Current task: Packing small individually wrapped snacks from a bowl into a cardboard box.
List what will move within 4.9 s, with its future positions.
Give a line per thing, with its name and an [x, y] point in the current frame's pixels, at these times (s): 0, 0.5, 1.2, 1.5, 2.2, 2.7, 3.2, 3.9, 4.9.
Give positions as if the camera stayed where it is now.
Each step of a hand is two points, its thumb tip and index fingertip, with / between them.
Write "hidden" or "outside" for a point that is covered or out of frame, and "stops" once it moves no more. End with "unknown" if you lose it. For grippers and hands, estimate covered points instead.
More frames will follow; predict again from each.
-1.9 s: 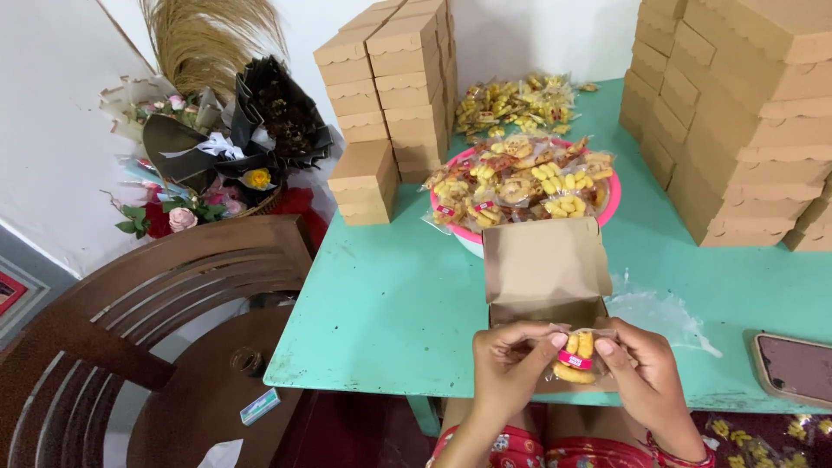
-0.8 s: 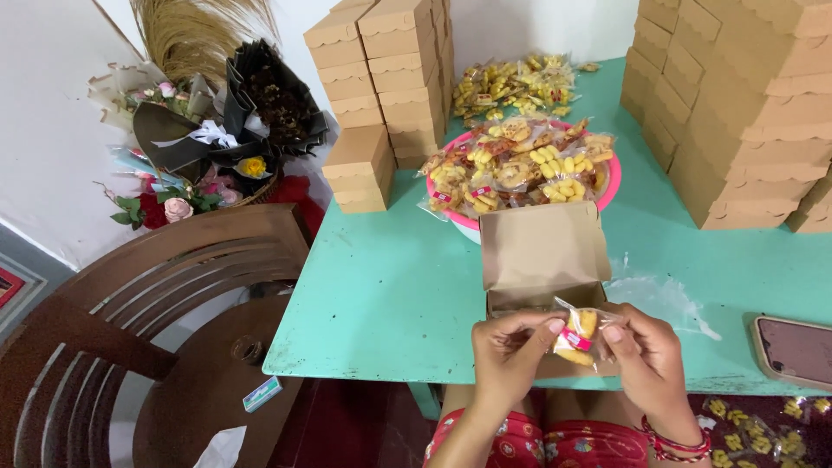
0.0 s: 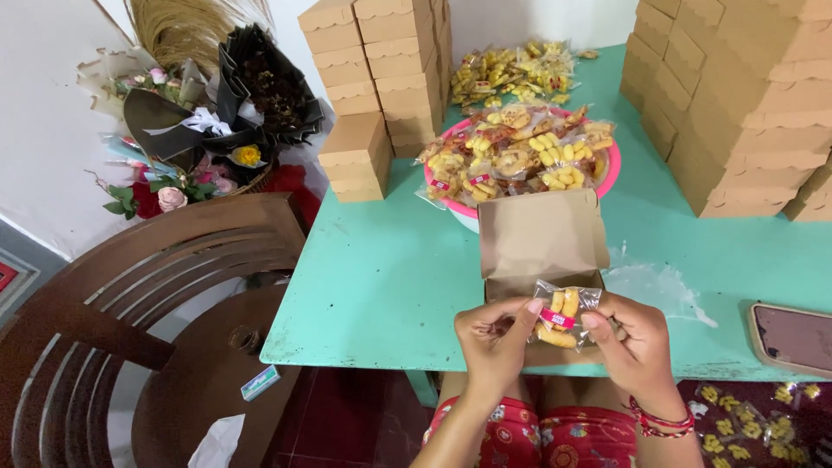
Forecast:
clear packet of yellow cookies with pink label: [560, 317] [567, 310] [563, 304] [562, 300] [567, 297] [574, 304] [574, 299] [576, 306] [574, 307]
left hand: [537, 302]/[543, 301] [542, 307]/[547, 295] [558, 318]/[545, 306] [557, 316]/[547, 304] [551, 312]/[557, 313] [559, 322]/[562, 315] [562, 322]/[565, 326] [566, 332]/[571, 335] [575, 341]/[576, 346]
right hand: [588, 315]/[582, 327] [596, 310]/[590, 331] [567, 331]/[568, 337] [571, 326]/[571, 343] [578, 327]/[583, 335] [587, 331]/[588, 345] [590, 324]/[582, 335] [595, 331]/[593, 343] [599, 320]/[600, 332]

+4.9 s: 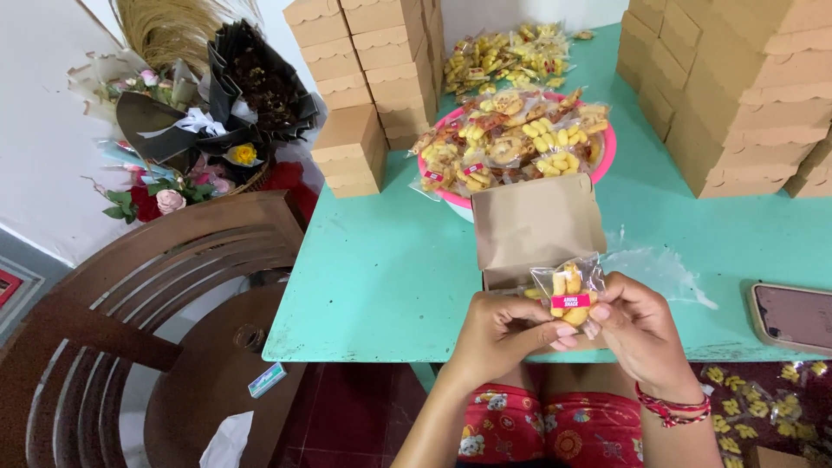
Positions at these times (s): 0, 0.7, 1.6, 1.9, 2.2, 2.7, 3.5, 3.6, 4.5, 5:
clear packet of yellow cookies with pink label: [569, 294] [570, 289] [557, 291] [559, 295] [565, 299] [566, 306] [564, 298] [565, 301] [566, 303] [550, 290]
left hand: [569, 329]/[571, 333] [580, 327]/[566, 326] [572, 314]/[554, 271] [569, 317]/[558, 269] [582, 316]/[570, 282] [583, 321]/[577, 318] [580, 319]/[571, 305] [580, 319]/[571, 305] [584, 325]/[565, 332] [580, 310]/[563, 309]
right hand: [596, 306]/[598, 318] [591, 306]/[596, 299] [574, 324]/[581, 293] [566, 325]/[578, 300] [573, 318]/[588, 303] [585, 300]/[581, 292] [568, 282]/[565, 287] [566, 282]/[568, 291] [558, 285]/[566, 302] [559, 278]/[561, 285]

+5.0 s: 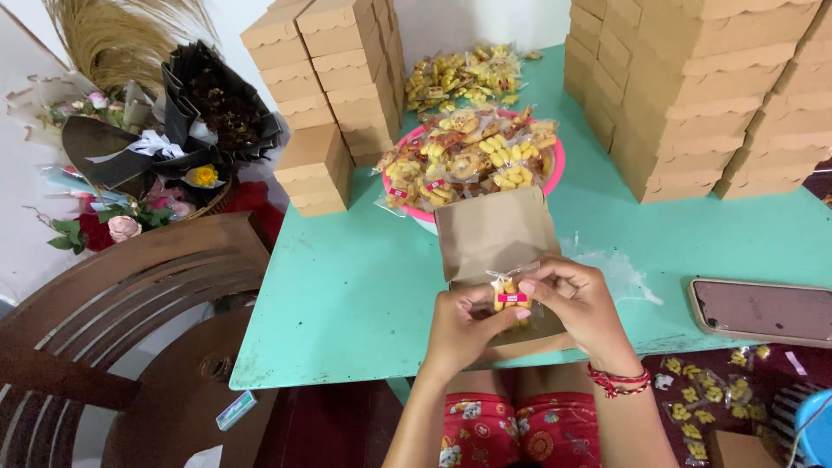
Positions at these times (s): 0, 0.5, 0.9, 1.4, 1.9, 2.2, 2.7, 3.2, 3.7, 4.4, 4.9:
clear packet of yellow cookies with pink label: [511, 294] [515, 292] [518, 295] [511, 290] [513, 284] [514, 283] [513, 281] [513, 282] [517, 286] [526, 295] [528, 299]
left hand: [538, 311]/[523, 311] [541, 315]/[522, 307] [540, 320]/[522, 317] [531, 314]/[518, 300] [527, 311]/[517, 298] [527, 313]/[516, 298] [528, 305]/[516, 289] [528, 305]/[519, 288] [531, 311]/[518, 300] [493, 376]/[416, 259] [508, 381]/[438, 268]
right hand: [518, 282]/[520, 288] [522, 285]/[531, 298] [528, 284]/[539, 303] [520, 286]/[522, 287] [525, 277]/[532, 290] [524, 277]/[535, 291] [520, 274]/[522, 266] [525, 274]/[530, 270] [532, 273]/[534, 272] [550, 282]/[550, 281] [548, 291]/[551, 297]

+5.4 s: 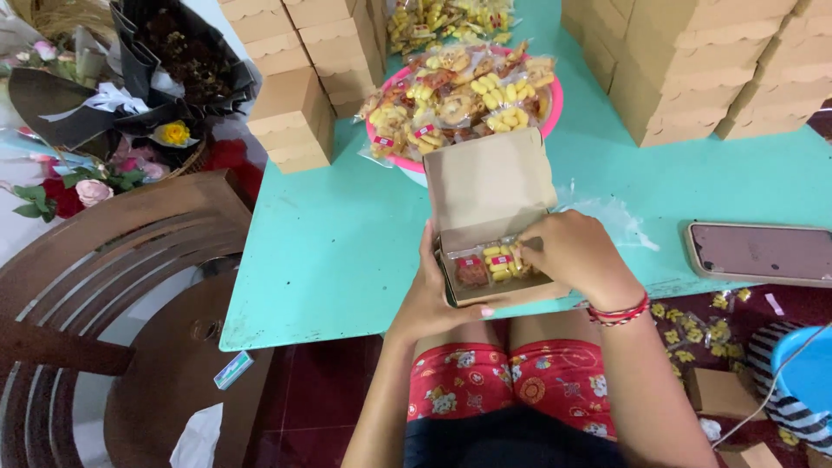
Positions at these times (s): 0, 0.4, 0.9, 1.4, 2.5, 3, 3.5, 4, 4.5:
brown cardboard box with scalloped lid: [497, 231] [495, 233] [498, 239] [499, 241] [497, 249] [500, 253] [502, 266] [498, 263] [494, 268]
left hand: [502, 322]/[430, 219] [487, 314]/[427, 220] [457, 282]/[432, 223] [425, 264]/[431, 221] [427, 248]/[429, 222] [426, 248]/[433, 225] [424, 257]/[438, 225] [425, 256]/[438, 228] [430, 275]/[442, 228]
right hand: [525, 251]/[523, 248] [561, 217]/[564, 208] [561, 218]/[559, 198] [560, 218]/[560, 197] [556, 224]/[558, 201] [579, 233]/[562, 213] [583, 214]/[549, 218] [558, 259]/[533, 222] [556, 265]/[531, 229]

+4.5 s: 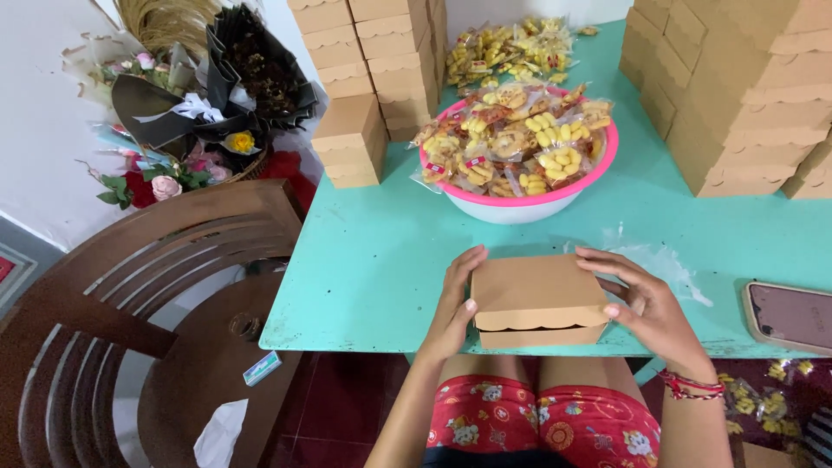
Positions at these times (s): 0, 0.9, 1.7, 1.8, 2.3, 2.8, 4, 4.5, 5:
left hand: [473, 298]/[487, 253] [507, 321]/[501, 274] [519, 331]/[505, 270] [518, 328]/[503, 269] [520, 342]/[504, 273] [521, 331]/[497, 259] [486, 311]/[500, 272] [484, 316]/[498, 264] [487, 317]/[499, 261]
right hand: [602, 304]/[578, 265] [596, 301]/[579, 269] [602, 297]/[580, 269] [601, 297]/[580, 270] [596, 300]/[580, 271] [600, 297]/[591, 270] [596, 311]/[588, 294] stops

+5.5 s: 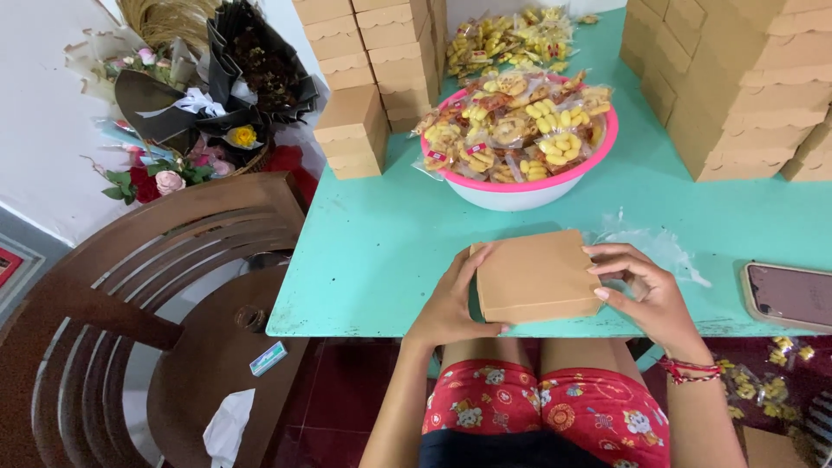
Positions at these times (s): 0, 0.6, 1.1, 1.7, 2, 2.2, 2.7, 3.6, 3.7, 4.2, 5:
brown cardboard box with scalloped lid: [534, 276] [532, 284] [532, 284] [535, 273] [536, 274] [550, 280] [348, 169] [338, 75] [336, 73] [339, 76] [337, 80]
left hand: [509, 329]/[494, 244] [507, 322]/[473, 235] [508, 327]/[479, 242] [520, 325]/[465, 238] [519, 330]/[470, 244] [510, 341]/[476, 244] [347, 223]/[265, 161] [362, 107]/[292, 90] stops
right hand: [597, 288]/[588, 275] [583, 317]/[575, 238] [577, 315]/[568, 248] [560, 313]/[582, 228] [559, 311]/[579, 228] [575, 311]/[586, 232] [585, 293]/[587, 232] [621, 304]/[602, 279] [620, 306]/[601, 281] [610, 310]/[591, 293] [603, 320]/[585, 295]

